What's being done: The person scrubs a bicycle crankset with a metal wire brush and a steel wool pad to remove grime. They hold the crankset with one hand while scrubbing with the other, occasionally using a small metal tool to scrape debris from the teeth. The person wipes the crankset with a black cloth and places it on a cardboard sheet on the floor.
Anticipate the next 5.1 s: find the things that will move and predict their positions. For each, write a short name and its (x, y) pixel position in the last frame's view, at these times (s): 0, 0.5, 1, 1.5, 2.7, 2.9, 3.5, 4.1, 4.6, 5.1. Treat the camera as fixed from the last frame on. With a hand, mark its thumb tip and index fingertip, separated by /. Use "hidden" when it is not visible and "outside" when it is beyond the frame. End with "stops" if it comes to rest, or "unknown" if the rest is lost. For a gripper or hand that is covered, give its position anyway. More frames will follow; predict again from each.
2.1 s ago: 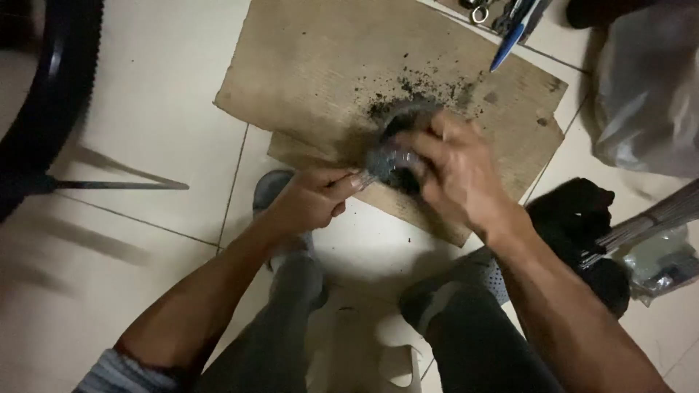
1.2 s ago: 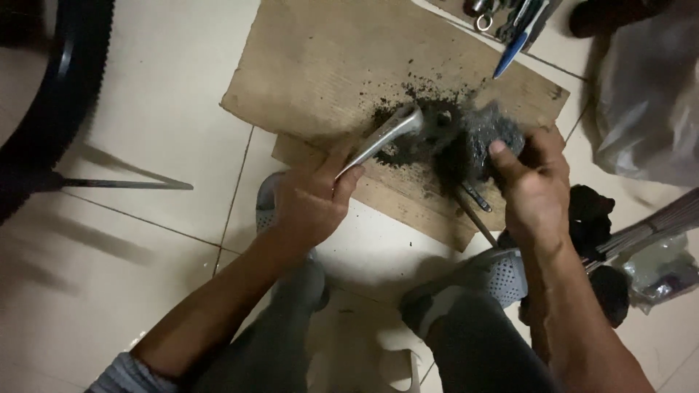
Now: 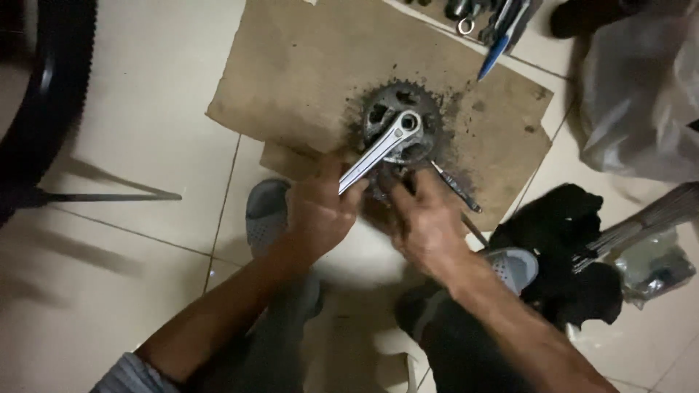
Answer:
bicycle crankset with silver arm: (395, 131) (406, 141) (400, 142) (402, 145) (404, 160) (409, 161) (383, 174) (408, 161) (408, 154) (405, 142)
steel wool pad: (393, 183) (429, 168) (470, 130) (477, 140) (421, 125) (433, 130) (392, 149) (416, 135) (419, 123) (449, 121)
left hand: (364, 184)/(343, 179) (362, 184)/(353, 181) (366, 184)/(352, 177) (355, 190)/(344, 182) (353, 195)/(349, 183) (359, 192)/(357, 183) (346, 179)/(342, 191) (355, 180)/(349, 185) (355, 171)/(350, 177) (358, 164)/(347, 180)
right hand: (391, 208)/(381, 179) (424, 166)/(434, 146) (460, 140)/(477, 113) (466, 155)/(482, 132) (438, 137)/(429, 120) (458, 149)/(442, 125) (425, 163)/(386, 150) (443, 137)/(426, 128) (450, 123)/(427, 115) (472, 132)/(454, 118)

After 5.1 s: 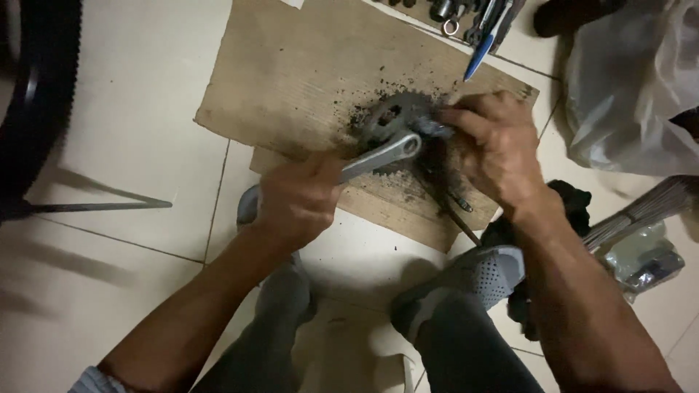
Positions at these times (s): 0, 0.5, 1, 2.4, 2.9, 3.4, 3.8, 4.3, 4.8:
bicycle crankset with silver arm: (392, 145) (391, 139) (387, 147) (382, 175) (381, 186) stops
steel wool pad: (435, 123) (448, 146) (457, 140) (511, 134) stops
small metal scraping tool: (457, 199) (457, 199) (457, 199) (435, 179) (437, 185) (435, 182) (430, 181) (422, 173) (422, 174)
left hand: (346, 169)/(336, 185) (349, 194)/(339, 176) (366, 186)/(352, 198) (356, 199)/(347, 202) (360, 211)/(340, 222) (361, 207)/(342, 218) (357, 205)/(338, 215) (359, 205)/(340, 220) (361, 207)/(342, 221)
right hand: (458, 133)/(440, 120) (446, 149)/(454, 132) (455, 147)/(462, 129) (441, 197)/(448, 186) (455, 200)/(457, 190) (435, 188)/(432, 179) (430, 192)/(431, 187) (424, 189)/(425, 181) (426, 188)/(432, 186)

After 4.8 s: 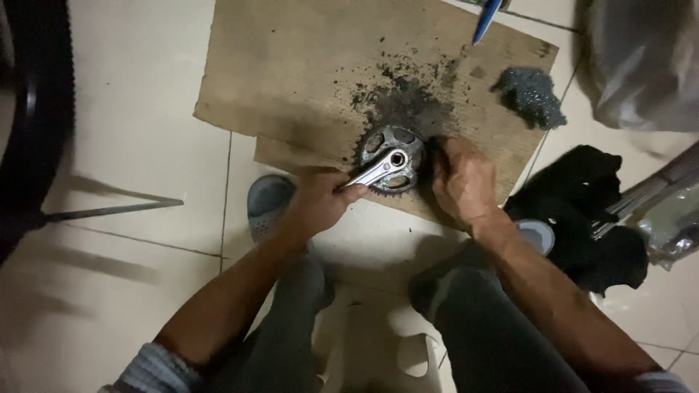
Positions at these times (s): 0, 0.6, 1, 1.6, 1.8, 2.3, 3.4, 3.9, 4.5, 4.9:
small metal scraping tool: (433, 148) hidden hidden hidden hidden hidden hidden (430, 143) (441, 167) (437, 188)
right hand: (438, 163)/(443, 161) (424, 169)/(431, 154) (417, 165)/(427, 152) (419, 175)/(426, 150) (421, 170)/(428, 145) (438, 157)/(443, 152) (430, 154)/(431, 133) (436, 161)/(435, 151) (445, 177)/(444, 172) (438, 189)/(440, 187)

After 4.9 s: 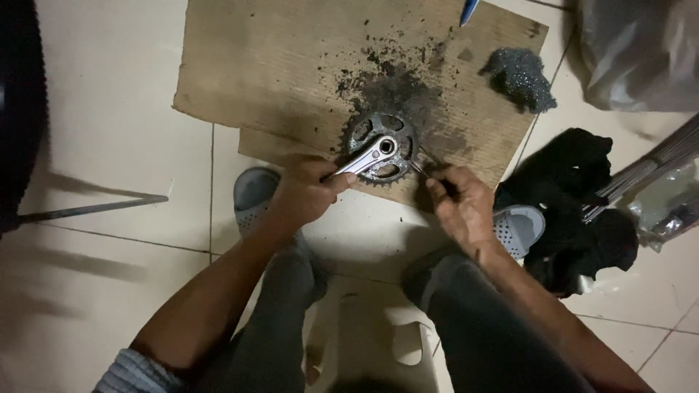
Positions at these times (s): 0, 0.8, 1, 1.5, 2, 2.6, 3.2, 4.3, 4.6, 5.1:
small metal scraping tool: (428, 177) (413, 173) (413, 172) (418, 167) (421, 172) (421, 167) (416, 166) (414, 159) stops
right hand: (429, 178)/(430, 176) (419, 178)/(418, 183) (419, 178)/(421, 184) (423, 173)/(428, 178) (421, 178)/(426, 181) (420, 169)/(421, 167) (422, 172)/(424, 178) (425, 178)/(422, 174) (423, 169)/(423, 174) (422, 167)/(418, 163)

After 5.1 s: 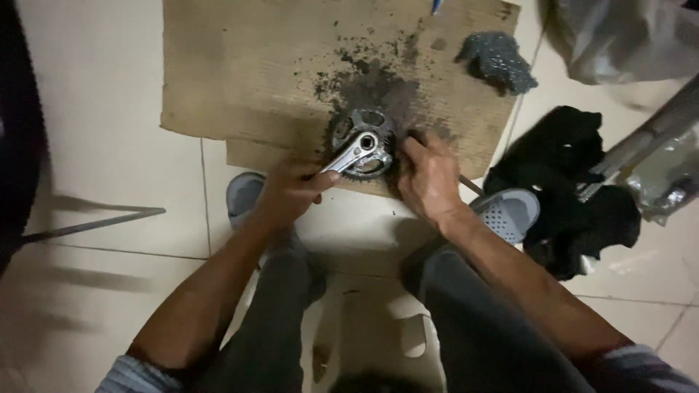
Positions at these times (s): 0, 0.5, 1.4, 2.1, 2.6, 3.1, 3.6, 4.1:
small metal scraping tool: (398, 154) (400, 158) (399, 151) (401, 154) (403, 160) (405, 169) (402, 159) (403, 155)
right hand: (407, 159)/(403, 155) (406, 161)/(406, 163) (403, 154)/(405, 156) (404, 153)/(406, 156) (409, 167)/(407, 167) (404, 171)/(406, 171) (408, 161)/(406, 163) (405, 158)/(407, 159)

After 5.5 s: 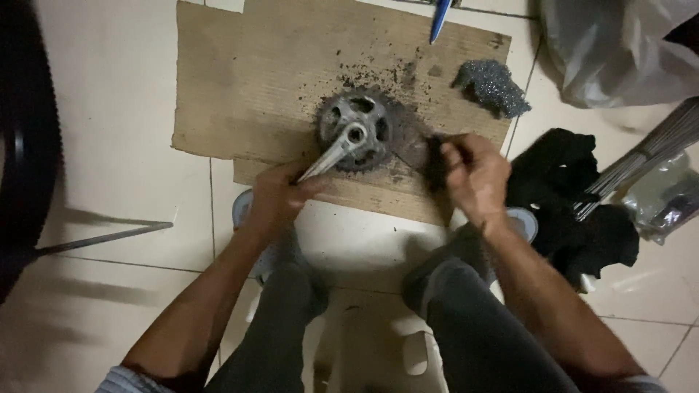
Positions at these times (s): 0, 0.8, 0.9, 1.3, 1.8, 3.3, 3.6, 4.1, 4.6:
bicycle crankset with silver arm: (351, 138) (342, 101) (347, 102) (345, 109) (357, 95) (357, 118) (353, 126) (350, 114) (344, 80)
steel wool pad: (491, 86) (464, 72) (414, 64) (408, 79) (409, 63) (401, 72) (397, 96) (428, 75) (388, 106)
left hand: (324, 176)/(317, 169) (327, 145)/(316, 143) (329, 146)/(317, 144) (322, 151)/(311, 147) (333, 139)/(331, 146) (328, 158)/(318, 171) (315, 151)/(300, 165) (318, 159)/(309, 171) (342, 133)/(342, 160)
right hand: (447, 146)/(447, 145) (450, 92)/(467, 60) (411, 90)/(420, 48) (403, 88)/(410, 63) (399, 72)/(409, 58) (428, 68)/(412, 50) (436, 100)/(415, 87) (435, 84)/(440, 57) (384, 115)/(415, 113)

